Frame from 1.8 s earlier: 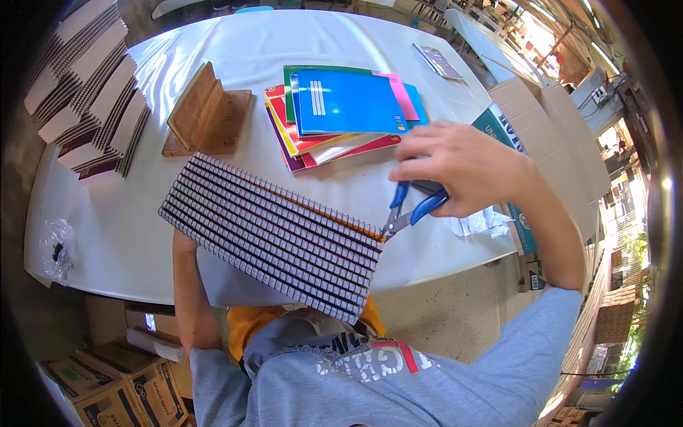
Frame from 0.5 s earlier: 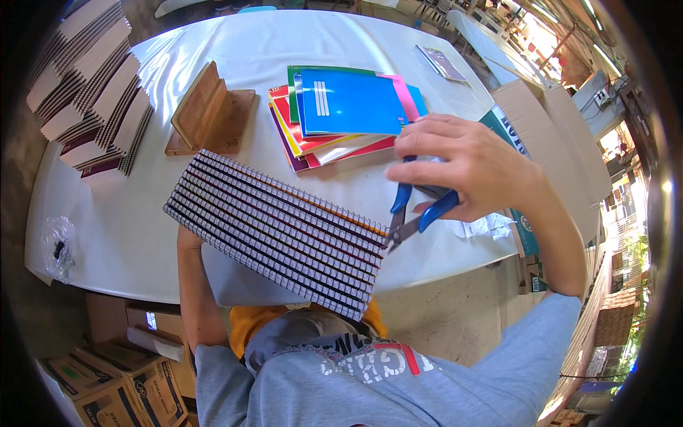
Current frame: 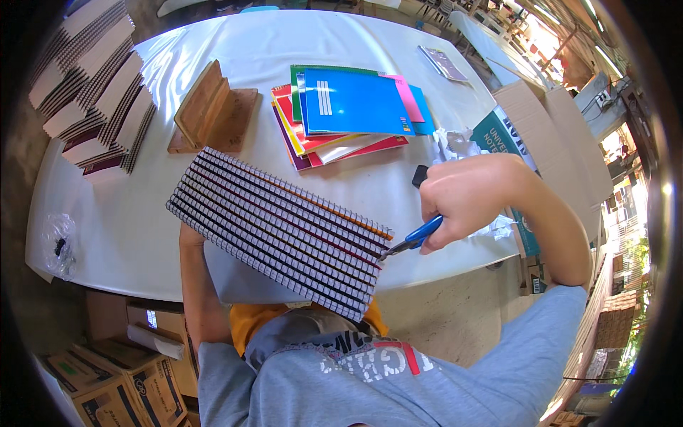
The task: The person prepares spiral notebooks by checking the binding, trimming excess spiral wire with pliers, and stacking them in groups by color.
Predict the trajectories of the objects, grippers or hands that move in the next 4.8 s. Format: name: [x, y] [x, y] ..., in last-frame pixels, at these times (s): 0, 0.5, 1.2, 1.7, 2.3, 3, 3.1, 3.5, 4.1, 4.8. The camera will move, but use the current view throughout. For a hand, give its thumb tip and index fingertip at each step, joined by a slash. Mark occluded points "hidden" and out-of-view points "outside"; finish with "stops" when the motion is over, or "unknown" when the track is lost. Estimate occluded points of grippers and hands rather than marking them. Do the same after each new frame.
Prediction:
blue-handled cutting pliers: [414, 238] [397, 235] [398, 247] [398, 251] [398, 259] [399, 252] [401, 253] [390, 269] [400, 261] [396, 265]
left hand: [206, 185]/[207, 166] [219, 190]/[212, 169] [222, 193]/[215, 172] [222, 192]/[217, 172] [222, 193]/[214, 171] [224, 195]/[213, 169] [224, 197]/[214, 171] [229, 200]/[214, 170] [233, 212]/[212, 172] [227, 201]/[212, 169]
right hand: [449, 248]/[465, 227] [407, 210]/[387, 191] [414, 224]/[390, 203] [413, 226]/[389, 204] [430, 238]/[416, 219] [425, 236]/[403, 214] [429, 241]/[405, 219] [422, 239]/[426, 230] [432, 236]/[407, 215] [430, 255]/[409, 231]

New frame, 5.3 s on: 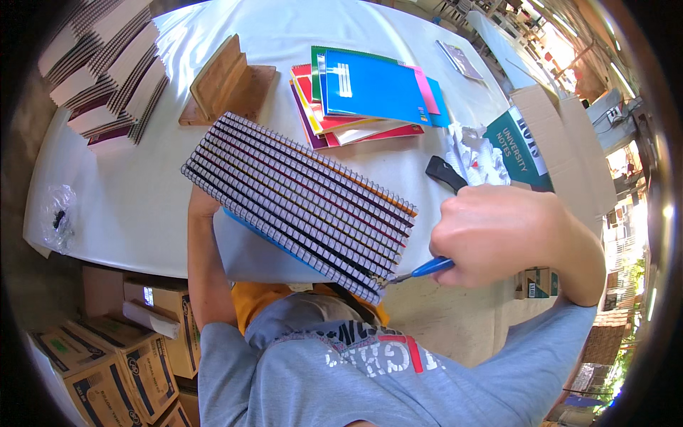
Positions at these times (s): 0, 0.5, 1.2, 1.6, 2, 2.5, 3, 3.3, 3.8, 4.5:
blue-handled cutting pliers: [425, 269] [407, 270] [437, 203] [435, 216] stops
stack of assorted spiral notebooks with purple and cream covers: [297, 206] [292, 202] [301, 186] [287, 203] [299, 195] [291, 198] [287, 204] [286, 197] [290, 164] [227, 212]
bunch of spiral notebooks with dark blue cover: hidden hidden hidden hidden hidden hidden [298, 235] [298, 259] [351, 243] [539, 172]
left hand: [240, 175]/[227, 144] [239, 182]/[227, 150] [262, 228]/[216, 181] [258, 253]/[214, 200] [269, 242]/[219, 196] [268, 243]/[212, 195] [257, 261]/[173, 206] [149, 226]/[198, 135] [278, 183]/[293, 125] [195, 207]/[196, 199]
right hand: [471, 273]/[468, 255] [441, 243]/[427, 234] [428, 216]/[446, 190] [340, 241]/[310, 226] [610, 118]/[618, 92] [304, 166]/[283, 138] [319, 234]/[303, 207] [318, 245]/[302, 229] [423, 231]/[432, 215] [545, 234]/[537, 204]

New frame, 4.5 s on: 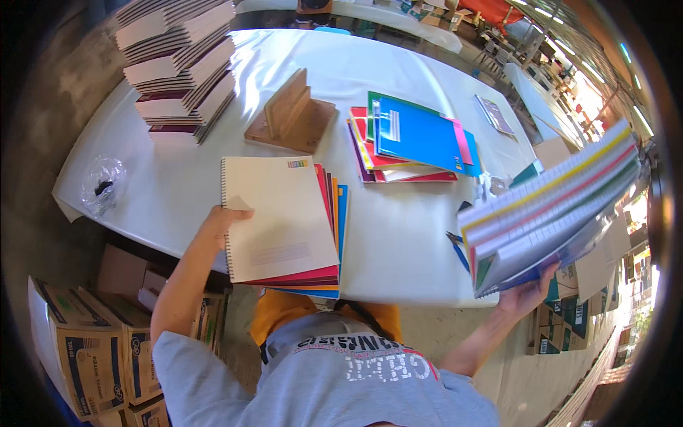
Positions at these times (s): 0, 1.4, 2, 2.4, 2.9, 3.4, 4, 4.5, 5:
stack of assorted spiral notebooks with purple and cream covers: [281, 221] [250, 211] [286, 226] [162, 185] [298, 215] [209, 184] [299, 224] [185, 169] [311, 225]
bunch of spiral notebooks with dark blue cover: [550, 213] [521, 204] [533, 210] [366, 203] [521, 235] [419, 217] [491, 254] [363, 233] [516, 207]
left hand: [253, 210]/[253, 204] [209, 201]/[214, 184] [248, 211]/[251, 205] [97, 217]/[102, 195] [255, 212]/[252, 196] [146, 202]/[148, 178] [265, 211]/[264, 193] [90, 203]/[115, 162] [280, 210]/[272, 182]
right hand: [553, 267]/[547, 242] [549, 260]/[554, 242] [563, 260]/[559, 231] [406, 223]/[406, 204] [533, 276]/[534, 249] [458, 247]/[453, 228] [505, 264]/[499, 244] [401, 229]/[401, 215] [530, 236]/[521, 221]

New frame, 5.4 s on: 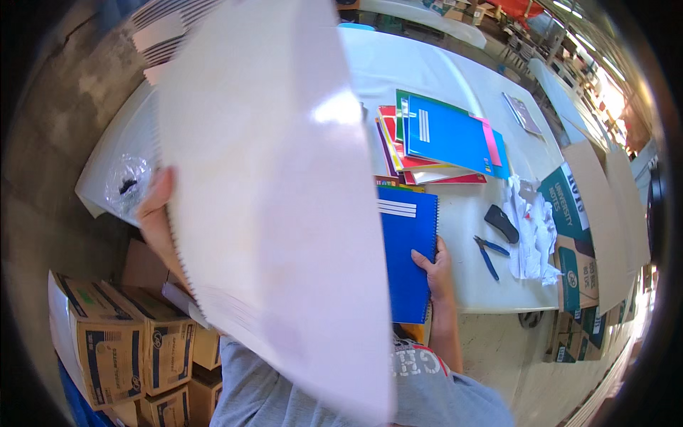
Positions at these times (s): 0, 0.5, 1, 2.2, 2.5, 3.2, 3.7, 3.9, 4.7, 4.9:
stack of assorted spiral notebooks with purple and cream covers: [288, 219] [368, 248] [372, 243] [367, 242] [360, 241] [328, 194] [318, 200] [318, 197] [295, 187] [231, 196]
left hand: [190, 170]/[208, 135] [317, 223]/[300, 203] [308, 202]/[298, 208] [286, 185]/[270, 177] [306, 189]/[290, 196] [273, 237]/[274, 191] [264, 240]/[242, 174] [262, 231]/[250, 180] [286, 247]/[257, 218] [234, 242]/[223, 236]
right hand: [418, 250]/[425, 233] [428, 260]/[445, 236] [424, 260]/[431, 240] [419, 259]/[428, 241] [412, 249]/[424, 234] [382, 234]/[393, 204] [381, 235]/[402, 179] [376, 241]/[392, 188] [338, 229]/[351, 191] [278, 195]/[285, 167]

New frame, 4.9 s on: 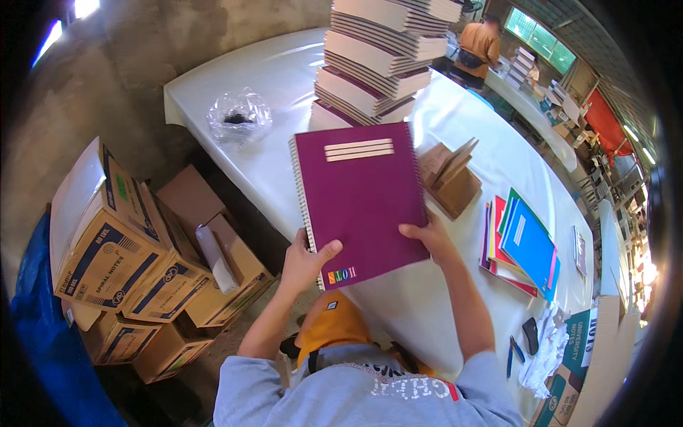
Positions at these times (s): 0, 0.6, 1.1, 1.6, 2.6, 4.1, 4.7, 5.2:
stack of assorted spiral notebooks with purple and cream covers: [361, 203] [308, 163] [305, 150] [315, 152] stops
stack of spiral notebooks with light blue and orange outer covers: [525, 243] [525, 243] [525, 243] [525, 243] [518, 259] [492, 271] [494, 270] [488, 267]
left hand: [342, 247]/[319, 231] [305, 189]/[312, 199] [299, 186]/[304, 192] [466, 270]/[470, 243] [525, 230]/[512, 220] [440, 275]/[440, 215] [440, 282]/[446, 234] [431, 291]/[431, 253]
right hand: [401, 226]/[409, 202] [343, 156]/[345, 150] [339, 160]/[346, 146] [515, 301]/[515, 295] [512, 276]/[512, 281] [488, 317]/[516, 291] [486, 322]/[507, 300] [480, 315]/[504, 297]

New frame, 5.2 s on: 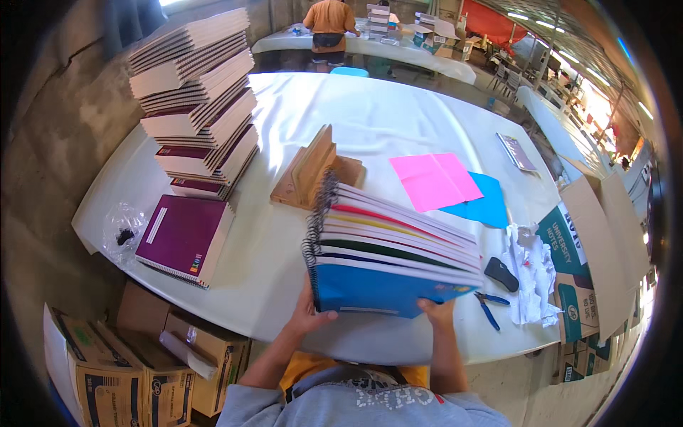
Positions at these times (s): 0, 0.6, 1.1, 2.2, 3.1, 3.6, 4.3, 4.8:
blue-handled cutting pliers: [487, 305] [487, 305] [487, 305] [479, 310] [410, 306] [401, 302] stops
stack of spiral notebooks with light blue and orange outer covers: [390, 256] [401, 262] [375, 245] [319, 310] hidden hidden hidden hidden
left hand: [337, 313]/[325, 273] [348, 318]/[314, 243] [283, 304]/[289, 260] [277, 344]/[266, 338] unknown
right hand: [412, 305]/[435, 268] [419, 286]/[432, 257] [423, 293]/[426, 250] [476, 319]/[489, 298] [418, 317]/[423, 296] [408, 310]/[407, 292] [408, 304]/[411, 285] [405, 306]/[404, 291]

